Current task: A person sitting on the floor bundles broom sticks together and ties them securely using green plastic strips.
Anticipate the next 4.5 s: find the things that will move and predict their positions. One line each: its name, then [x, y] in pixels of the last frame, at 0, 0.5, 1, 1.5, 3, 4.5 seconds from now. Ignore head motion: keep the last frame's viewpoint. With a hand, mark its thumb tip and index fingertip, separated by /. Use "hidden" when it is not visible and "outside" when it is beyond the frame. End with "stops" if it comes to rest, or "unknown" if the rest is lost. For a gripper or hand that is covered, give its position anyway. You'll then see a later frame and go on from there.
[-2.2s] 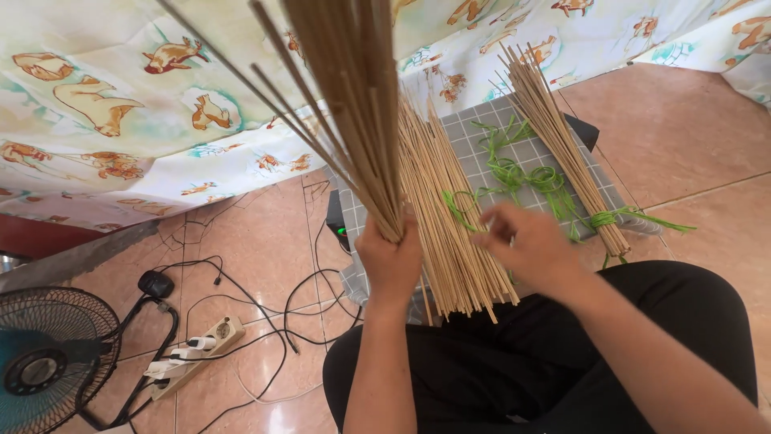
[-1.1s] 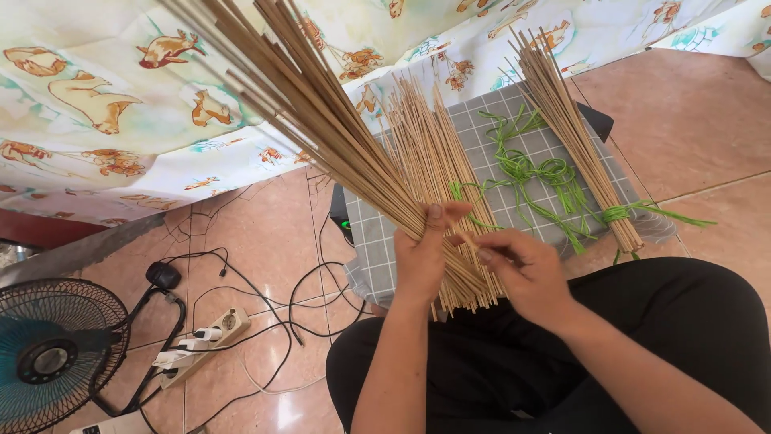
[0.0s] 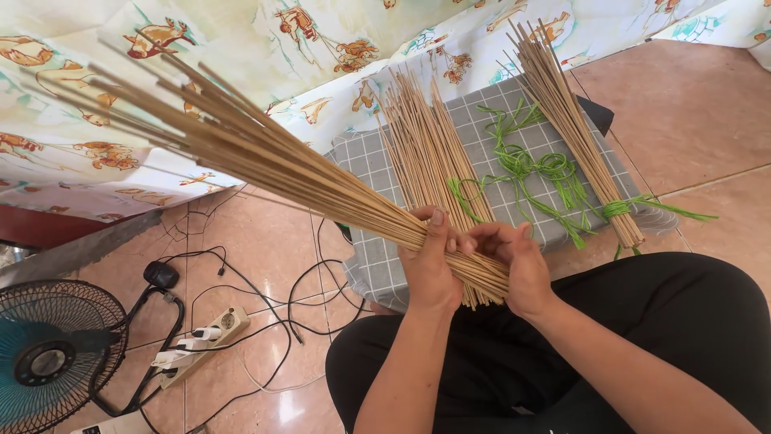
bundle of broom sticks: [316, 184] [326, 151] [333, 140] [315, 153] [324, 186] [601, 129]
left hand: [437, 212]/[435, 210] [387, 192]/[382, 191] [393, 189]/[392, 191] [402, 194]/[406, 205] [408, 201]/[416, 203] [519, 283]/[501, 247]
right hand: [535, 221]/[467, 234] [465, 259]/[466, 228] [462, 258]/[454, 226] [491, 254]/[480, 231] [495, 251]/[489, 251] [503, 198]/[505, 181]

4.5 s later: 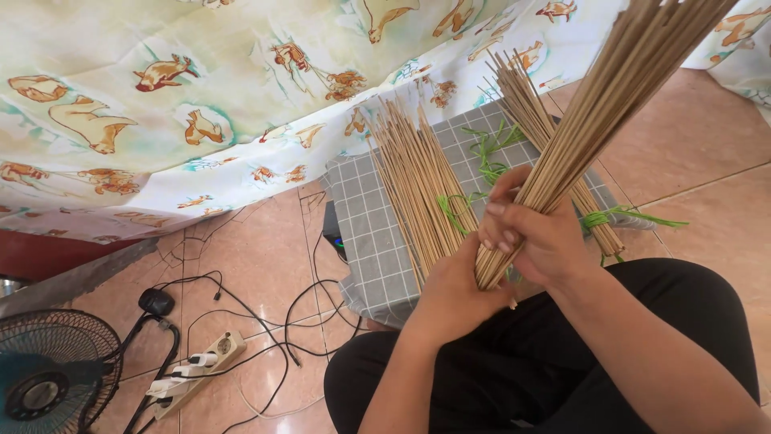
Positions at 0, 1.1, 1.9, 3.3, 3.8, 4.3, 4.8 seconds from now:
bundle of broom sticks: [578, 145] [335, 142] [312, 183] [397, 223] [341, 316] [410, 335] [439, 348]
green plastic strip: [461, 216] [461, 216] [523, 219] [498, 231] [488, 235] [497, 238] [499, 252]
left hand: [510, 293]/[493, 258] [386, 205]/[385, 201] [412, 208]/[415, 198] [477, 266]/[373, 216] [446, 302]/[441, 283] [498, 340]/[468, 243] [501, 363]/[493, 265]
right hand: [491, 211]/[492, 195] [497, 245]/[499, 228] [520, 218]/[512, 211] [502, 275]/[524, 270] [524, 297]/[498, 257] [529, 290]/[546, 176] [523, 311]/[534, 202]

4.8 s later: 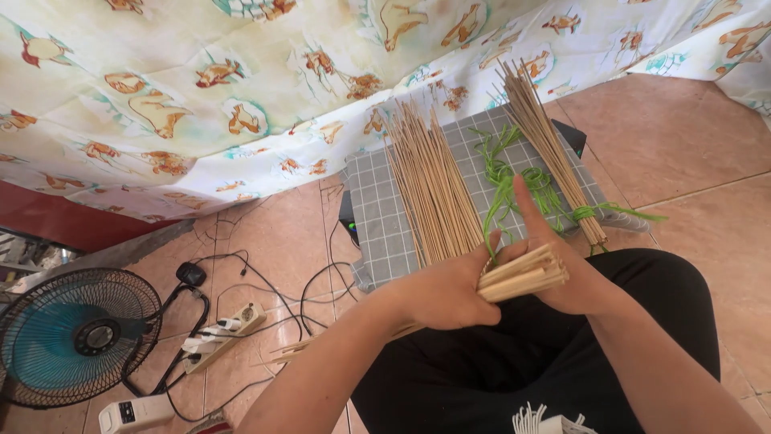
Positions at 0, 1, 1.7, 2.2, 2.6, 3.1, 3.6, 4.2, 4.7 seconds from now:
bundle of broom sticks: [434, 304] [439, 306] [313, 277] [325, 299] [300, 290] [352, 291] [324, 283] [316, 291] [354, 293]
green plastic strip: [492, 227] [457, 233] [481, 247] [495, 275] [459, 244] [514, 295] [491, 271] [480, 258] [502, 272]
left hand: [485, 313]/[486, 238] [484, 300]/[498, 253] [431, 248]/[431, 248] [467, 272]/[459, 280] [424, 241]/[419, 248] [479, 276]/[471, 283] [451, 250]/[447, 259] [444, 250]/[441, 259] [467, 261]/[461, 269]
right hand: [509, 277]/[522, 181] [511, 260]/[507, 257] [546, 308]/[537, 274] [479, 190]/[478, 183] [510, 334]/[508, 321] [510, 267]/[499, 265] [556, 323]/[545, 307] [557, 373]/[541, 340] [512, 288]/[504, 272]

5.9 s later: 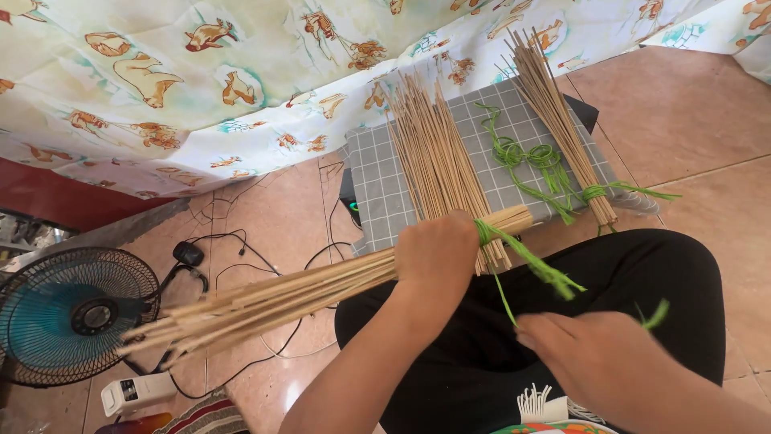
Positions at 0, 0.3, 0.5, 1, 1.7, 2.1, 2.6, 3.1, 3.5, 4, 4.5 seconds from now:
bundle of broom sticks: [337, 280] [378, 283] [356, 287] [346, 304] [455, 317] [463, 289] stops
green plastic strip: [488, 235] [533, 280] [508, 249] [517, 285] [504, 226] [493, 188] [495, 202] [500, 216] [495, 207] [501, 203] [490, 201]
left hand: [456, 233]/[452, 240] [502, 265]/[496, 273] [464, 248]/[466, 250] [482, 267]/[477, 276] [487, 201]/[512, 215] [487, 176]/[486, 182] [508, 196]/[506, 190] [497, 194]/[476, 208] [483, 201]/[496, 213] [489, 200]/[495, 194] [479, 201]/[482, 196]
right hand: [531, 350]/[527, 332] [549, 216]/[535, 200] [505, 274]/[501, 273] [526, 209]/[523, 202] [519, 225]/[516, 237] [525, 177]/[507, 187] [494, 200]/[479, 197] [499, 201]/[487, 202] [493, 214]/[483, 213] [499, 195]/[494, 195] [502, 203]/[507, 186]

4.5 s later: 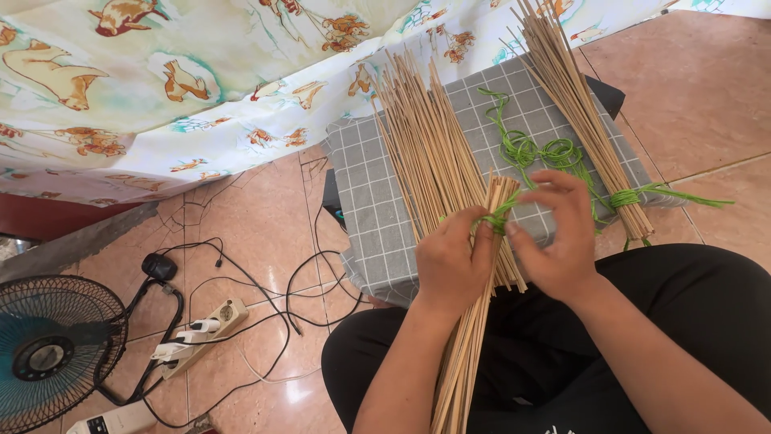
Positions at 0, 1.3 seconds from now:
green plastic strip: [498, 218] [489, 235]
left hand: [484, 218]/[487, 211] [477, 219]/[482, 228]
right hand: [511, 218]/[517, 200] [505, 238]/[508, 249]

